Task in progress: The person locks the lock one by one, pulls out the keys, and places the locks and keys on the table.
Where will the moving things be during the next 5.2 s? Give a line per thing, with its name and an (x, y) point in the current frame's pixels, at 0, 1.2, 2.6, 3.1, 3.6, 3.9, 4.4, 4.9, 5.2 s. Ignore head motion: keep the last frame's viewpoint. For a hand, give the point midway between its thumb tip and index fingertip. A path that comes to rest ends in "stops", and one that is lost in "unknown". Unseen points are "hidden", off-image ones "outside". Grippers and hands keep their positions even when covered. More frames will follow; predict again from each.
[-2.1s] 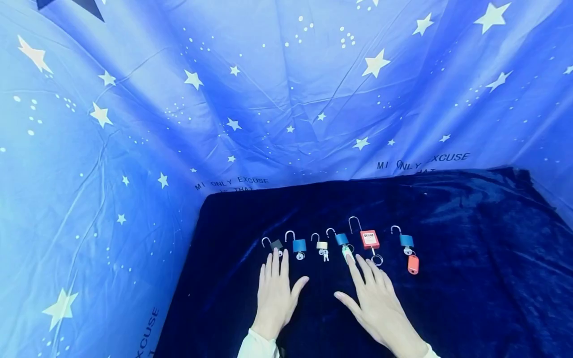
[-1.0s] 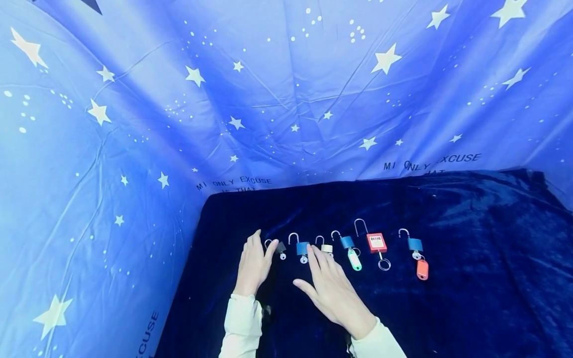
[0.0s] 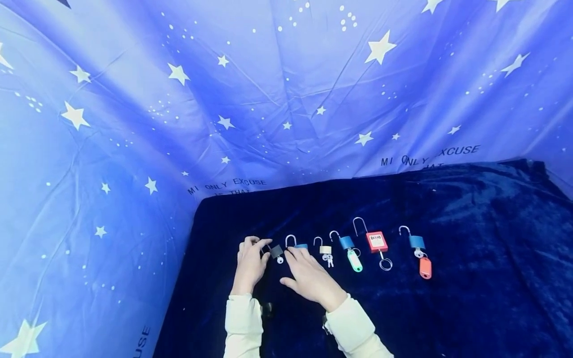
black padlock: (276, 251) (282, 255) (294, 247) (292, 248) (291, 244) (290, 242) (292, 241) stops
small silver key: (280, 260) hidden hidden hidden hidden (300, 262) stops
left hand: (278, 248) (281, 255) (285, 244) (285, 241) (291, 232) (290, 229) (294, 230) (296, 231) (298, 233)
right hand: (291, 266) (292, 262) (297, 250) (295, 252) (295, 248) (295, 246) stops

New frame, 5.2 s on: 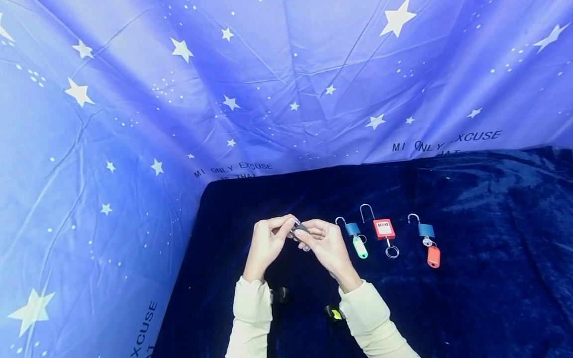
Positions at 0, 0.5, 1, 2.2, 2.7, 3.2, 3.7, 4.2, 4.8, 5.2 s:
black padlock: (299, 227) (301, 227) (297, 225) (284, 226) (286, 223) (284, 220) (282, 213) (275, 216) (277, 228) (279, 231)
small silver key: (306, 248) (306, 247) (305, 247) (288, 238) (287, 235) (287, 235) (291, 239) (285, 264) (288, 280) (289, 281)
left hand: (303, 220) (306, 221) (302, 220) (290, 218) (291, 221) (288, 218) (286, 213) (278, 215) (282, 226) (283, 228)
right hand: (304, 230) (304, 231) (303, 225) (296, 237) (296, 236) (295, 237) (300, 243) (295, 268) (299, 283) (301, 283)

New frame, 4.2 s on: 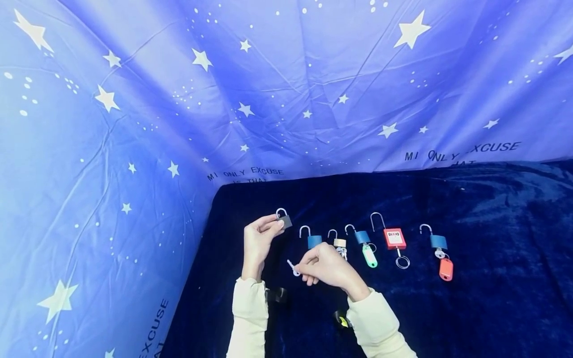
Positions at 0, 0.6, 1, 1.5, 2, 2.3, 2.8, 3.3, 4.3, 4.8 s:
black padlock: (285, 221) (286, 232) (288, 235) (287, 236) (288, 231) (288, 231) (288, 231) (288, 231) hidden hidden
small silver key: (294, 268) (295, 285) stops
blue padlock: (314, 241) (314, 241) (314, 241) (314, 241) (314, 241) (314, 241) (313, 239) (313, 236) (308, 232) (300, 230)
left hand: (288, 220) (291, 230) (293, 232) (290, 231) (296, 225) (306, 230) (316, 237) (319, 240) (315, 231) (313, 228)
right hand: (303, 273) (306, 288) (309, 288) (309, 286) (313, 252) (325, 241) (328, 243) (328, 240) (328, 232) (326, 230)

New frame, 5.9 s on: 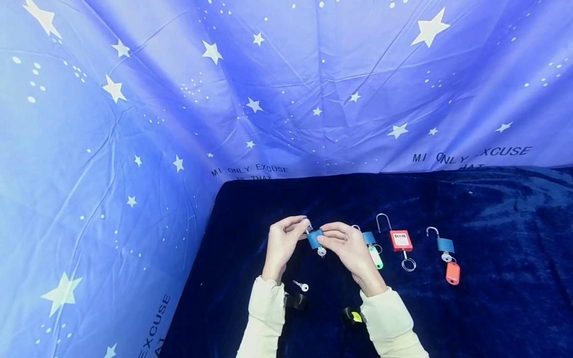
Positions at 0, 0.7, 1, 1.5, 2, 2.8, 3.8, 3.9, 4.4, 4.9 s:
silver key with ring: (321, 252) (320, 251) (321, 249) (323, 251) (320, 249) (324, 253) (322, 248) (323, 247) (316, 242) (317, 240)
right hand: (327, 234) (320, 243) (321, 242) (321, 239) (320, 239) (322, 239) (323, 234) (322, 233) (324, 248) (325, 246)

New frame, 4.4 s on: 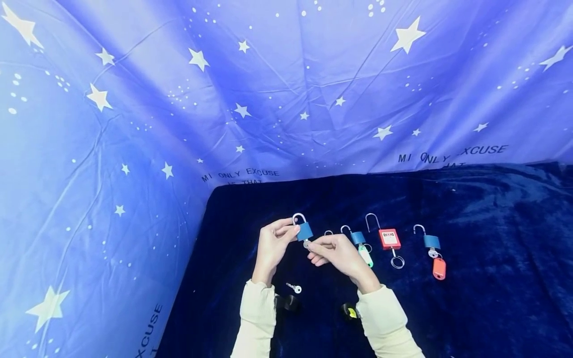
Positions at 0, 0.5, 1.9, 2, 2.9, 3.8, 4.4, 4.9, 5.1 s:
silver key with ring: (307, 244) (308, 242) (313, 273) (314, 274) (317, 283) stops
left hand: (305, 224) (306, 223) (306, 225) (307, 227) (310, 230) (309, 229) (320, 225) (333, 235) (336, 239)
right hand: (315, 249) (316, 247) (326, 281) (327, 283) (330, 290) (331, 287) (338, 253) (350, 244) (350, 246)

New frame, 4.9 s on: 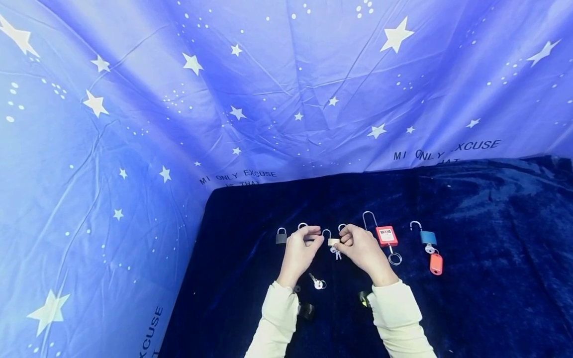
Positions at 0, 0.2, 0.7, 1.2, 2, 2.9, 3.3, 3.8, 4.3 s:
small brass padlock with keys: (333, 242) (333, 242) (334, 243) (334, 245) (324, 244) (326, 236) (325, 236) (323, 237) (319, 234)
left hand: (330, 233) (334, 237) (339, 243) (338, 243) (330, 243) (323, 227) (322, 227) (325, 227) (319, 227)
right hand: (347, 242) (347, 244) (344, 246) (345, 249) (336, 249) (335, 242) (335, 244) (331, 245) (326, 238)

